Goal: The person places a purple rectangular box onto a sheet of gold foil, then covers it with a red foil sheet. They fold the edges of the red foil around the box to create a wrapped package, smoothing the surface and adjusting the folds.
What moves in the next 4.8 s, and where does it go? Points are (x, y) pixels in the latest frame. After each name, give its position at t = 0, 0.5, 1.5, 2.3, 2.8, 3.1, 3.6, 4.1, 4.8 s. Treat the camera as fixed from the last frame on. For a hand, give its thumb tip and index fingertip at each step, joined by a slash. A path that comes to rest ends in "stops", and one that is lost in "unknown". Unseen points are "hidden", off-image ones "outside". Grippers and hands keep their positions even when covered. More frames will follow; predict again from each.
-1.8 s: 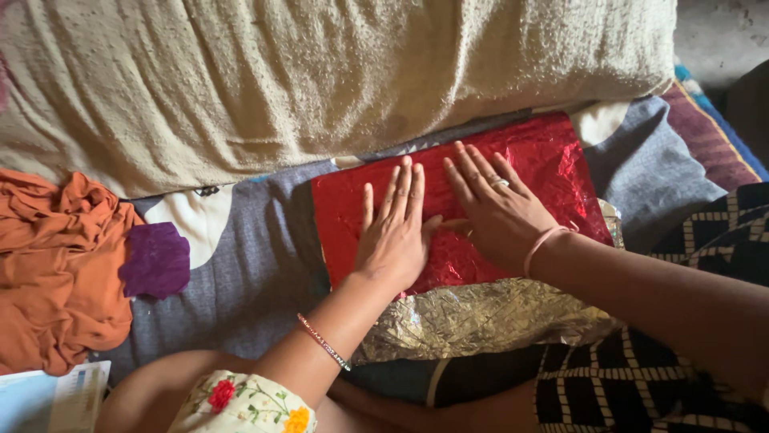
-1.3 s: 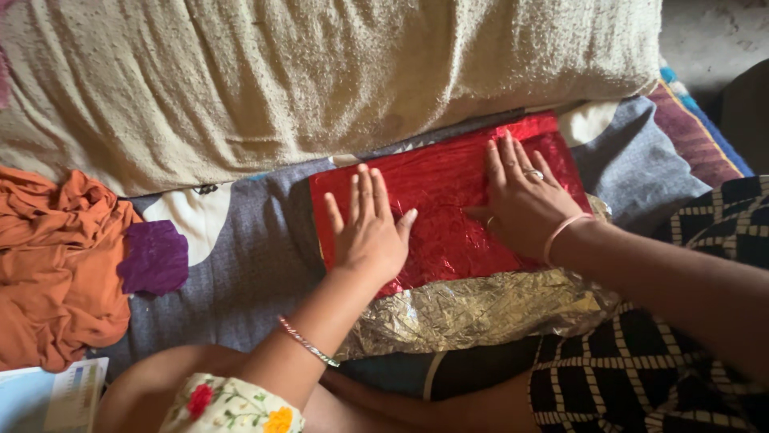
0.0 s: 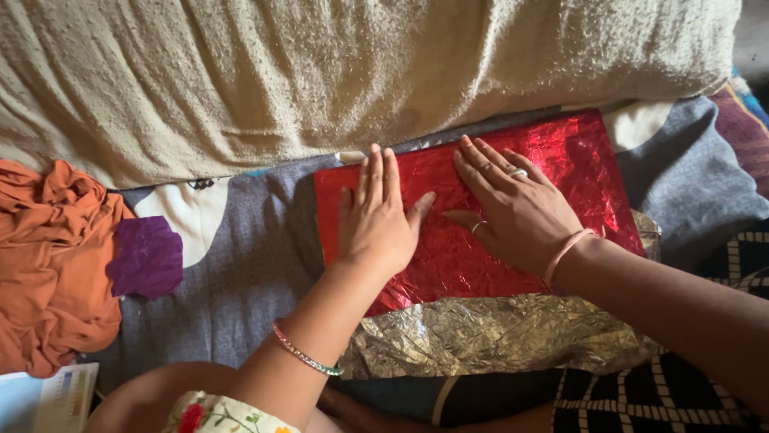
left hand: (434, 190)/(386, 145) (412, 194)/(349, 155) (392, 186)/(335, 142) (393, 179)/(344, 135) (406, 183)/(371, 138) (364, 189)/(326, 158) (362, 185)/(327, 159) (333, 187)/(322, 190) (319, 178)/(320, 182)
right hand: (449, 219)/(461, 149) (461, 221)/(468, 145) (457, 201)/(466, 137) (448, 202)/(462, 129) (448, 205)/(460, 129) (455, 209)/(467, 128) (464, 192)/(486, 118) (478, 186)/(511, 112) (480, 198)/(467, 141)

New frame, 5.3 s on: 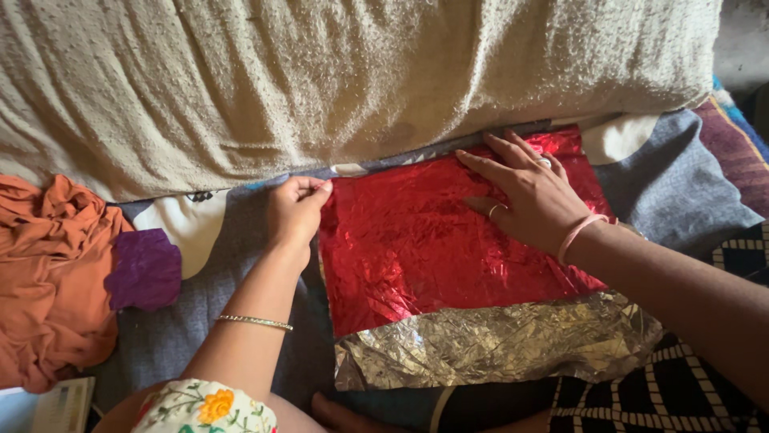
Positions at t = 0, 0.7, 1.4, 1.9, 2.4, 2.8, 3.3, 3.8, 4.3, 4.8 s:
red foil sheet: (459, 226) (463, 226) (462, 227) (467, 226) (468, 225) (474, 220) (454, 216) (460, 219) (454, 218) (473, 233)
left hand: (329, 182)/(324, 184) (385, 210)/(364, 187) (372, 210)/(346, 186) (366, 205)/(332, 171) (346, 191)/(318, 180) (327, 197)/(338, 205) (319, 202)/(340, 206) (299, 169)/(346, 186) (286, 148)/(308, 181) (356, 211)/(323, 200)
right hand: (471, 207)/(459, 152) (504, 194)/(503, 138) (506, 189)/(513, 139) (505, 181)/(537, 157) (529, 166)/(553, 145) (541, 165)/(580, 128) (546, 172)/(551, 167) (526, 163)/(543, 161) (523, 163)/(546, 161) (528, 158)/(536, 145)

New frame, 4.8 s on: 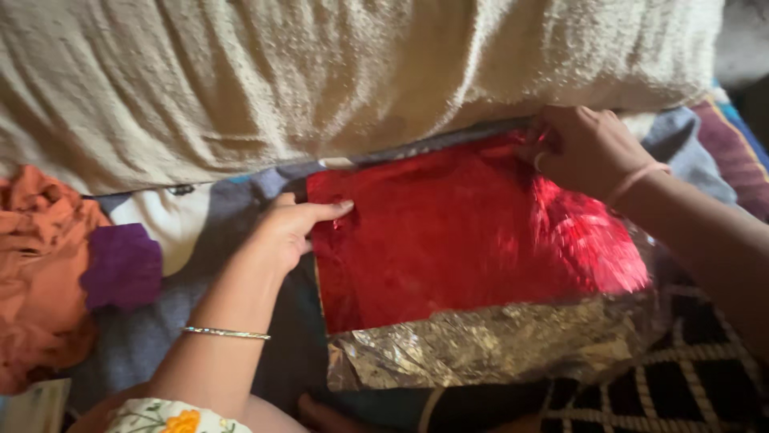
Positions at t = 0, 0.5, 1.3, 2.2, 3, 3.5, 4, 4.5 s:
red foil sheet: (466, 229) (464, 228) (465, 227) (448, 220) stops
gold foil sheet: (488, 342) (488, 342) (488, 342) (481, 322) (476, 328) (474, 335) stops
left hand: (347, 205)/(314, 193) (342, 181)/(316, 136) (412, 215)/(409, 150) (368, 226)/(367, 162) (323, 252)/(290, 166) (329, 223)/(301, 206) (306, 233)/(293, 206) (306, 185)/(306, 202)
right hand: (524, 153)/(532, 140) (481, 163)/(491, 130) (477, 207)/(485, 130) (523, 203)/(490, 137) (556, 187)/(528, 120) (543, 206)/(541, 142) (565, 171)/(564, 160) (563, 146)/(563, 133)

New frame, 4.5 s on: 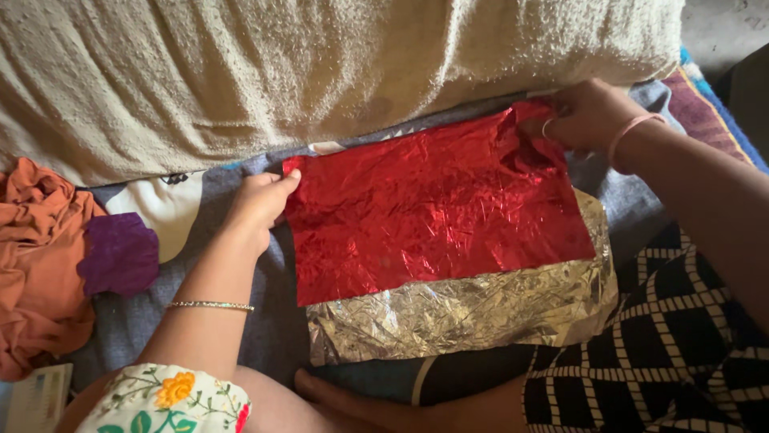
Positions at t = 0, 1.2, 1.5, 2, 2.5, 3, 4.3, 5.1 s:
red foil sheet: (433, 204) (437, 207) (436, 215) (435, 223) (429, 217) (430, 184) (432, 203) (422, 191)
gold foil sheet: (459, 310) (459, 310) (460, 317) (462, 324) (459, 312) (449, 267) (445, 273) (437, 260)
left hand: (297, 173)/(298, 191) (379, 185)/(363, 137) (382, 201)/(359, 141) (368, 231)/(354, 156) (353, 225)/(338, 160) (347, 191)/(324, 148) (369, 227)/(330, 149) (374, 224)/(360, 149)
right hand: (544, 126)/(545, 114) (443, 173)/(447, 110) (451, 185)/(452, 115) (469, 205)/(458, 126) (504, 192)/(477, 118) (522, 132)/(489, 91) (481, 166)/(486, 114) (473, 205)/(440, 120)

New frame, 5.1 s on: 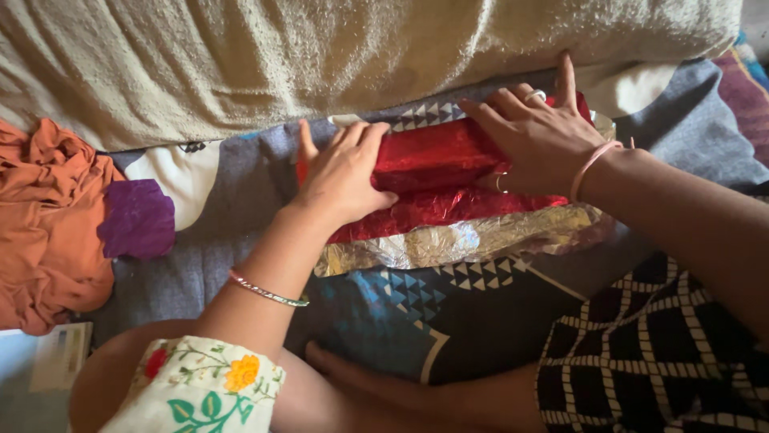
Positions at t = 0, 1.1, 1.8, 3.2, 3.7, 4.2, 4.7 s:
red foil sheet: (445, 171) (437, 176) (429, 173) (429, 173) (417, 165) (410, 166) (411, 168)
gold foil sheet: (457, 243) (448, 243) (457, 237) (457, 238) (450, 225) (444, 227) (443, 233)
left hand: (393, 203)/(382, 124) (376, 212)/(363, 108) (434, 178)/(438, 138) (425, 178)/(424, 112) (415, 178)/(403, 106) (415, 179)/(403, 108) (415, 180)/(407, 112)
right hand: (497, 188)/(468, 96) (528, 170)/(511, 99) (531, 122)/(532, 139) (531, 107)/(539, 112) (533, 84)/(537, 98) (496, 157)/(501, 143) (518, 161)/(537, 147)

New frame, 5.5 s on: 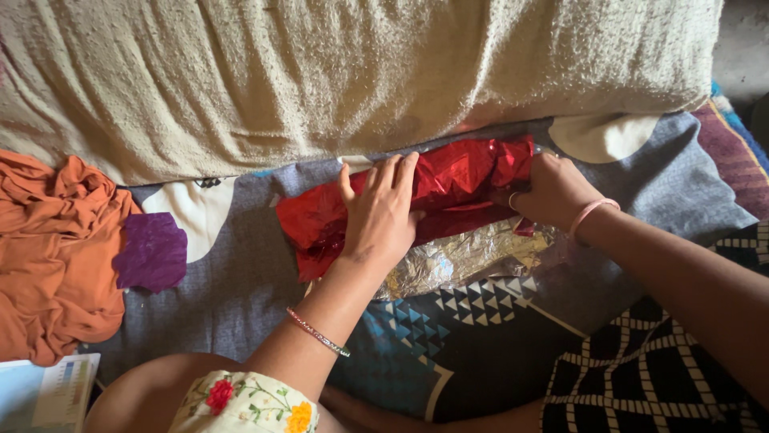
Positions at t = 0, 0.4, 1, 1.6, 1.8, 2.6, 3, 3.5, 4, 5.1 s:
red foil sheet: (413, 204) (413, 205) (418, 203) (421, 203) (421, 203) (422, 208) (425, 205) (426, 204) (433, 209) (425, 213)
gold foil sheet: (442, 262) (442, 265) (446, 265) (443, 274) (445, 268) (429, 280) (413, 281) (407, 280) (381, 281) (381, 281)
left hand: (416, 214)/(408, 152) (416, 208)/(408, 146) (420, 213)/(410, 149) (421, 211)/(401, 146) (423, 210)/(401, 145) (423, 210)/(401, 147) (419, 206)/(400, 143) (425, 208)/(413, 147) (367, 167)/(330, 140) (311, 189)/(289, 153)
right hand: (497, 200)/(524, 195) (513, 209)/(526, 204) (496, 191)/(519, 185) (502, 180)/(532, 190) (489, 197)/(511, 173) (491, 188)/(509, 175) (510, 180)/(538, 184) (508, 160)/(525, 172) (531, 120)/(560, 91) (486, 181)/(494, 147)

